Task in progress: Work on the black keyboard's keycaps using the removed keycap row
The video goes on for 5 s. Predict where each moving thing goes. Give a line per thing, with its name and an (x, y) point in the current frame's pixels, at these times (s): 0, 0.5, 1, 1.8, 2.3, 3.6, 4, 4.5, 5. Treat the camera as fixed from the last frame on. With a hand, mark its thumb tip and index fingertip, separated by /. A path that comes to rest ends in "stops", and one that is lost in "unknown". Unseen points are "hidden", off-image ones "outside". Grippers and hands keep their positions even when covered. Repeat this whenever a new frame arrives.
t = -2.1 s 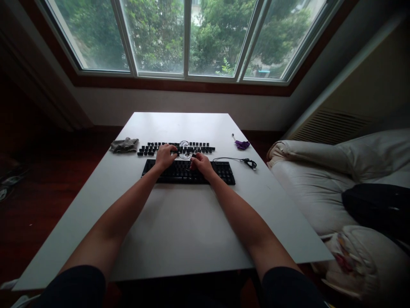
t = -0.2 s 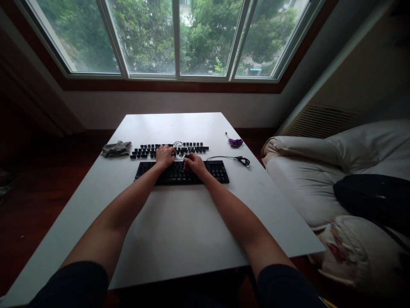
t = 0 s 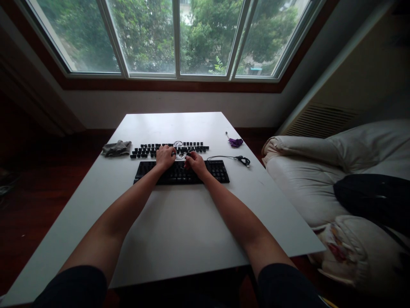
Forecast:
left hand: (175, 155)/(175, 153) (181, 168)/(182, 166) (180, 169)/(182, 167) (180, 169)/(182, 167) (180, 168)/(182, 164) (181, 170)/(183, 164) (181, 170)/(185, 166) (182, 169)/(184, 165) (175, 160)/(179, 157)

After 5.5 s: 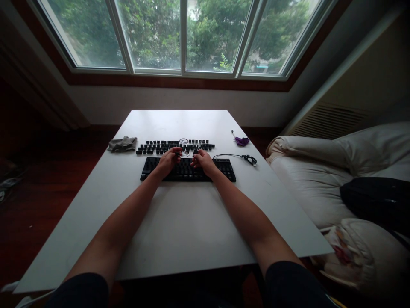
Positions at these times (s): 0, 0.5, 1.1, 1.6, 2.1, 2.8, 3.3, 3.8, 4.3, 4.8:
black keycap: (180, 154) (183, 154) (185, 154) (189, 156) (189, 157) (186, 159) (180, 153) (185, 149) hidden hidden
left hand: (177, 155)/(181, 150) (181, 155)/(183, 153) (182, 155)/(183, 153) (186, 159)/(187, 153) (187, 160)/(188, 154) (184, 159)/(186, 157) (180, 155)/(181, 151) (187, 152)/(189, 150) (185, 152)/(186, 150) (184, 152)/(185, 150)

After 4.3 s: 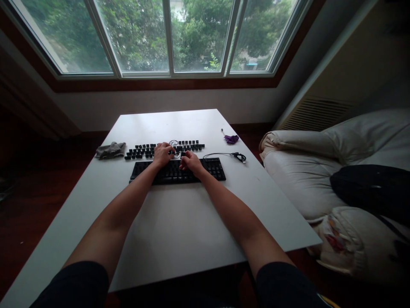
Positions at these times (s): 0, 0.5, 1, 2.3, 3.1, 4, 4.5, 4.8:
wire keycap puller: (183, 156) (183, 155) (183, 155) (183, 155) (191, 151) stops
left hand: (174, 154)/(175, 152) (172, 154)/(173, 152) (173, 155)/(173, 151) (170, 155)/(170, 152) (184, 172)/(185, 169) (185, 173)/(188, 169) (185, 172)/(186, 173) (185, 173)/(186, 174)
right hand: (181, 157)/(184, 156) (181, 157)/(184, 157) (181, 158)/(184, 157) (181, 158)/(184, 157) (189, 151)/(191, 154) (190, 152)/(189, 147) stops

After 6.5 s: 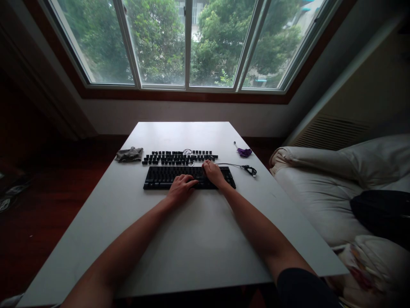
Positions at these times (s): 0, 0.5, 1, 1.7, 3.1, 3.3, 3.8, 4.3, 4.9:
black keycap: hidden hidden hidden hidden (191, 179) (187, 178) (192, 162) hidden hidden
left hand: (193, 188)/(199, 182) (193, 189)/(199, 182) (193, 188)/(199, 182) (193, 188)/(199, 182) (191, 181)/(190, 178) (188, 179)/(188, 177) (194, 165)/(194, 164) stops
right hand: (205, 163)/(203, 168) (207, 163)/(204, 168) (202, 166)/(201, 167) (203, 169)/(202, 170) (201, 170)/(199, 171) (207, 167)/(205, 168) stops

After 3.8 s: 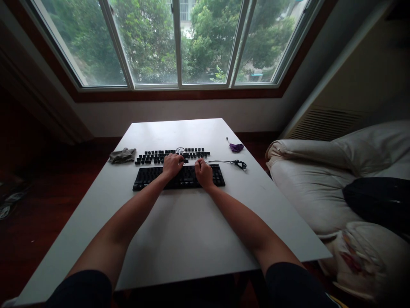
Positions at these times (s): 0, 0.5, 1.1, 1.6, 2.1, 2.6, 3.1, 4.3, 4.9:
black keyboard: (179, 177) (179, 177) (179, 177) (179, 177) (175, 177) (169, 180) (167, 180) stops
wire keycap puller: (198, 164) (198, 164) (198, 164) (199, 162) (199, 159) (204, 159) (213, 167) (212, 169) (208, 169)
left hand: (184, 162)/(184, 161) (185, 161)/(185, 159) (184, 160)/(184, 159) (191, 181)/(191, 177) (187, 186)/(187, 178) (187, 184)/(179, 181) (188, 186)/(185, 180) (192, 191)/(191, 180) (194, 194)/(201, 185)
right hand: (198, 162)/(196, 164) (198, 162)/(196, 164) (197, 162)/(196, 163) (198, 160)/(197, 161) (197, 157)/(198, 162) (204, 160)/(202, 160) (213, 163)/(212, 166) (211, 168)/(211, 165) (206, 170)/(207, 167)

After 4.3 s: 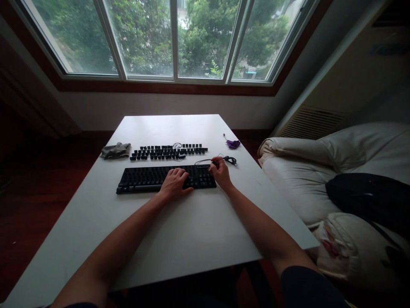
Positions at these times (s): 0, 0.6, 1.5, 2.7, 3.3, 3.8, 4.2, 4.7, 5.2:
wire keycap puller: (213, 165) (209, 165) (204, 164) (207, 169) (210, 162) (208, 162) stops
left hand: (192, 188)/(191, 177) (194, 191)/(202, 182) (194, 189)/(202, 182) (194, 189)/(202, 182) (194, 189)/(202, 181) (194, 189)/(202, 181) stops
right hand: (212, 164)/(211, 161) (206, 166)/(207, 164) (203, 165)/(204, 162) (205, 168)/(205, 167) (212, 163)/(208, 160) (212, 162)/(208, 161) (206, 164)/(206, 161) stops

